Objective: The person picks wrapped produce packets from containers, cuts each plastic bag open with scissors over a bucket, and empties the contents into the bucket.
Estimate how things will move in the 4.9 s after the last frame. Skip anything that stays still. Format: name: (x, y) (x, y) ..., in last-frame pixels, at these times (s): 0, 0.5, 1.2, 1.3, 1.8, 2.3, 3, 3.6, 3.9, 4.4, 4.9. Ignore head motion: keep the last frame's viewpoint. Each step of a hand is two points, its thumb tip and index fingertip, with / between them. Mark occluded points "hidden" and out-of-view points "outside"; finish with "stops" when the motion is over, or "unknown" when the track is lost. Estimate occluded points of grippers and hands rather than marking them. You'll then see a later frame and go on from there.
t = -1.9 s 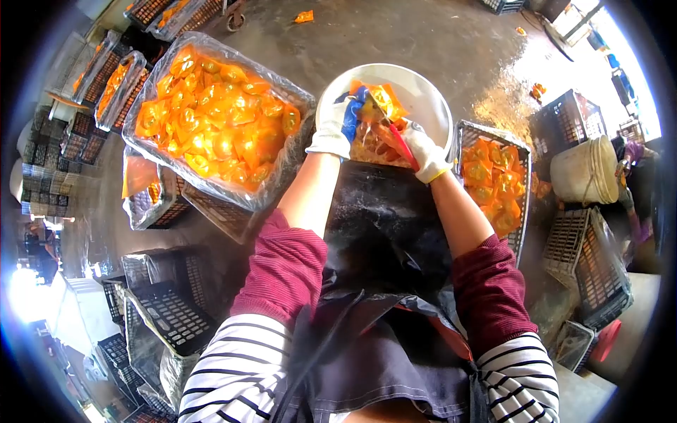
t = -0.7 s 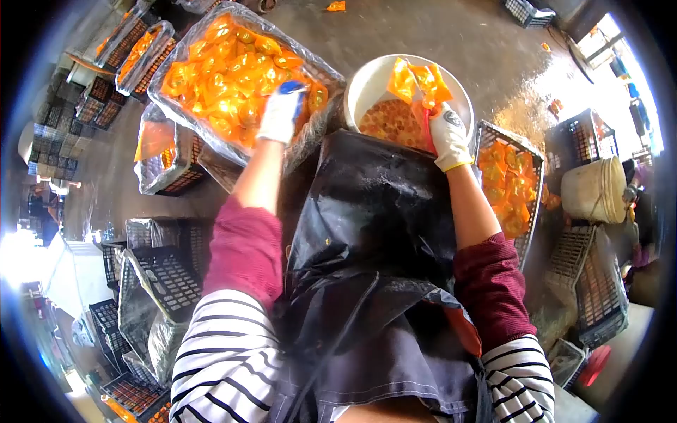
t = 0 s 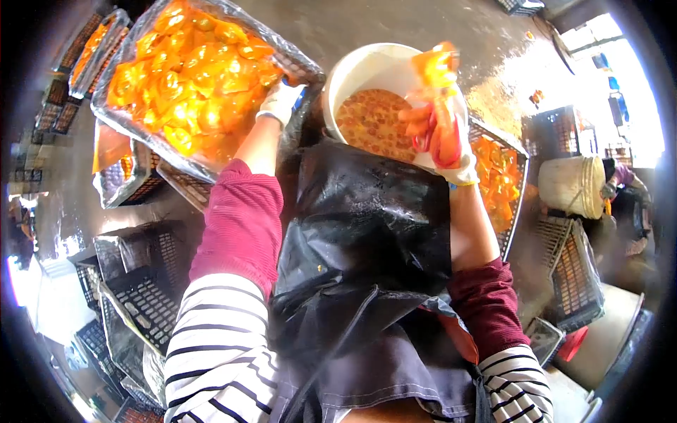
red-handled scissors: (432, 129) (465, 124) (414, 131) (412, 132) (416, 125) (417, 124) (411, 123) (413, 126) (413, 124) (408, 124) (415, 122)
orange plastic produce packet: hidden (279, 95) (373, 81) (373, 82) (372, 66) (390, 71) (403, 84) (395, 80) (392, 80) (394, 75) (398, 76)
left hand: (304, 86)/(291, 74) (262, 80)/(277, 74) (360, 59)/(359, 74) (361, 57)/(360, 69) (372, 80)/(368, 69) (379, 88)/(379, 68) (381, 89)/(376, 78) (397, 76)/(385, 68) (387, 74)/(376, 72) (384, 70)/(380, 68) (393, 83)/(383, 68)
right hand: (442, 94)/(420, 93) (484, 107)/(463, 96) (399, 131)/(396, 117) (404, 131)/(395, 120) (402, 126)/(401, 113) (408, 121)/(402, 112) (400, 120)/(399, 115) (403, 126)/(396, 125) (409, 123)/(396, 122) (401, 126)/(398, 120) (414, 121)/(405, 117)

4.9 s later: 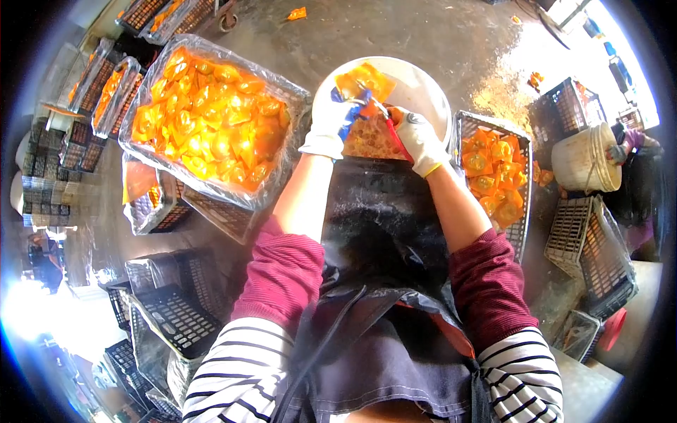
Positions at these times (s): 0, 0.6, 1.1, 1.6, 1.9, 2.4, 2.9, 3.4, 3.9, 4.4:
red-handled scissors: (388, 122) (438, 115) (435, 109) (428, 113) (402, 134) (382, 133) (381, 127) (383, 122) (387, 123) (391, 123)
orange plastic produce packet: (365, 84) (482, 72) hidden hidden hidden hidden hidden hidden hidden hidden
orange plastic produce packet: hidden hidden hidden (234, 145) (286, 95) (343, 87) (354, 89) (358, 82) (369, 90) (367, 90)
left hand: (362, 91)/(353, 80) (293, 99)/(287, 92) (249, 146)/(223, 133) (232, 142)/(229, 133) (271, 84)/(284, 77) (316, 75)/(332, 70) (327, 73)/(343, 71) (360, 85)/(355, 78) (367, 92)/(358, 81) (361, 87)/(359, 82)
right hand: (386, 120)/(379, 119) (451, 91)/(432, 88) (445, 86)/(423, 85) (423, 97)/(409, 95) (395, 116)/(383, 114) (369, 139)/(368, 130) (367, 127)/(364, 129) (374, 122)/(374, 122) (376, 120)/(374, 120) (380, 125)/(378, 121)

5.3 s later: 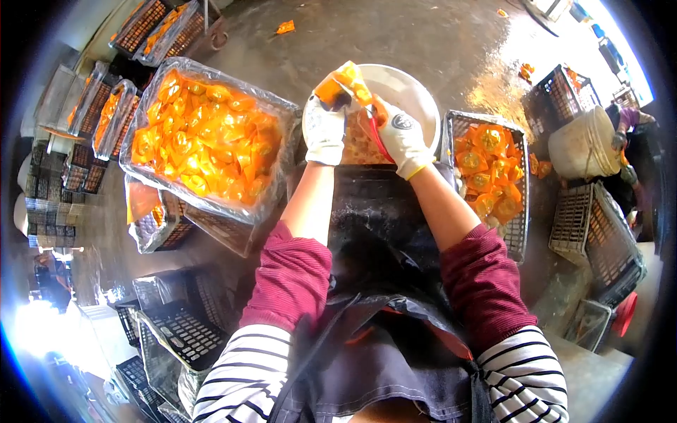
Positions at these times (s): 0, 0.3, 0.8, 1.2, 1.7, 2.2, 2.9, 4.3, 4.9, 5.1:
red-handled scissors: (373, 125) (385, 140) (410, 116) (431, 109) (421, 107) (404, 104) (410, 115) (380, 108) (382, 111) (375, 115)
orange plastic produce packet: (345, 86) (352, 110) (440, 65) hidden hidden hidden hidden hidden hidden hidden
left hand: (345, 98)/(336, 91) (334, 93)/(333, 89) (200, 142)/(199, 140) (176, 123)/(159, 121) (198, 130)/(194, 132) (166, 132)/(142, 128) (202, 141)/(194, 140) (176, 98)/(154, 91) (216, 133)/(205, 124) (190, 118)/(174, 111)
right hand: (369, 114)/(370, 108) (366, 132)/(361, 139) (424, 88)/(407, 86) (451, 91)/(425, 82) (442, 90)/(418, 82) (421, 85)/(398, 83) (425, 94)/(406, 91) (388, 87)/(373, 88) (394, 96)/(378, 90) (388, 105)/(375, 93)

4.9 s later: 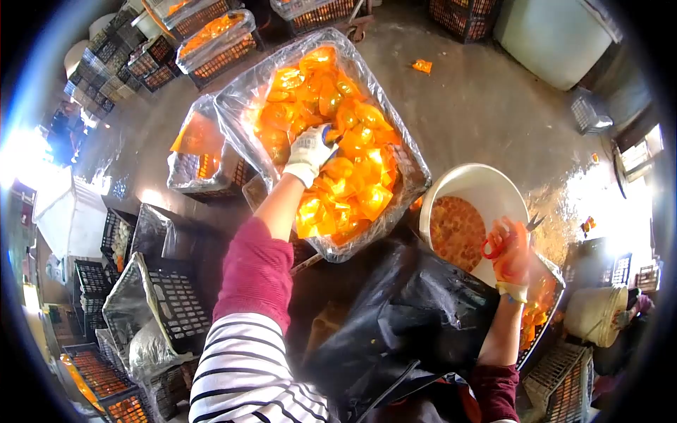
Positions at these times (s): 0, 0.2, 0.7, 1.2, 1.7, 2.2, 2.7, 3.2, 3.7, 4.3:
red-handled scissors: (508, 241) (507, 247) (505, 235) (503, 236) (502, 244) (504, 247) (494, 245) (497, 242) (497, 242) (491, 246)
left hand: (339, 144)/(329, 125) (331, 116)/(316, 94) (333, 124)/(328, 114) (296, 79)/(277, 76) (313, 110)/(308, 103) (309, 124)/(313, 118) (168, 56)/(185, 55) (318, 81)/(305, 87) (335, 141)/(319, 146) (269, 80)/(273, 85)
right hand: (525, 237)/(514, 221) (522, 248)/(518, 229) (521, 234)/(513, 216) (516, 239)/(509, 215) (510, 244)/(507, 225) (500, 243)/(499, 226) (506, 246)/(491, 224) (511, 240)/(493, 221) (509, 236)/(494, 220) (501, 229)/(487, 220)

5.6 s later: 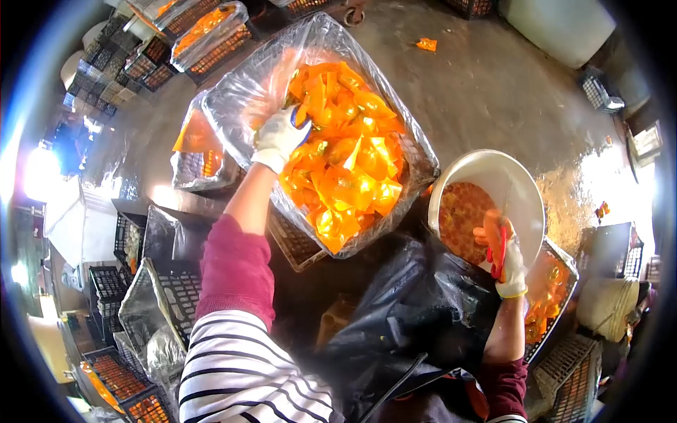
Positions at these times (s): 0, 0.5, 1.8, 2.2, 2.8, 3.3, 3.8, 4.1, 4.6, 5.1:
red-handled scissors: (500, 239) (497, 238) (489, 234) (486, 237) (485, 234) (482, 233) (480, 232) (478, 235) (479, 233) (483, 226)
clear plastic crate liner: (323, 132) (323, 132) (323, 132) (320, 138) (313, 138) (306, 138) (314, 132) (320, 133) (320, 133) (327, 128)
left hand: (309, 119)/(299, 111) (292, 102)/(269, 84) (243, 87)/(252, 88) (271, 110)/(249, 94) (192, 63)/(200, 58) (166, 52)/(179, 50) (201, 95)/(192, 98) (233, 182)/(235, 176) (314, 82)/(315, 69) (304, 27)/(308, 8)
right hand: (508, 223)/(493, 215) (506, 227)/(493, 218) (494, 229)/(486, 218) (487, 231)/(481, 223) (483, 235)/(480, 227) (477, 240)/(478, 227) (475, 236)/(480, 224) (472, 239)/(476, 228) (478, 229)/(474, 230) (477, 234)/(480, 219)

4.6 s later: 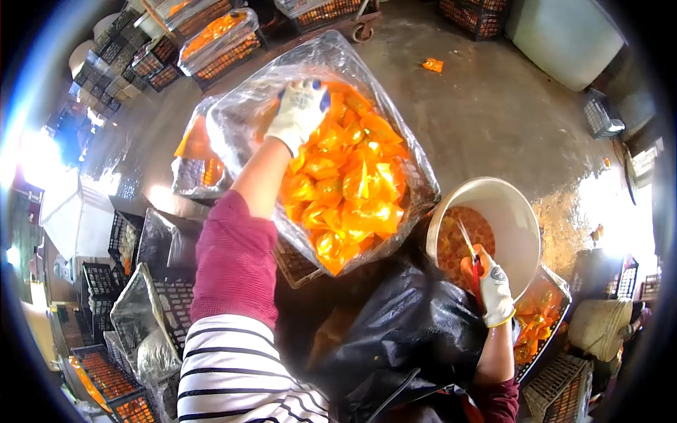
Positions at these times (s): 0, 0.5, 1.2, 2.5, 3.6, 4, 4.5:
red-handled scissors: (476, 260) (479, 253) (473, 263) (495, 263) (506, 276) stops
orange plastic produce packet: hidden hidden hidden hidden (484, 227) (495, 231) (504, 236)
left hand: (323, 102)/(324, 89) (316, 44)/(321, 24) (331, 136)/(314, 112) (382, 145)/(376, 132) (482, 215)/(476, 207) (485, 213)/(489, 210) (497, 243)/(496, 218)
right hand: (475, 257)/(471, 257) (473, 261)/(478, 247) (467, 266)/(474, 251) (501, 255)/(492, 246) (497, 278)/(503, 264) (500, 289)/(498, 278) (500, 283)/(499, 275)

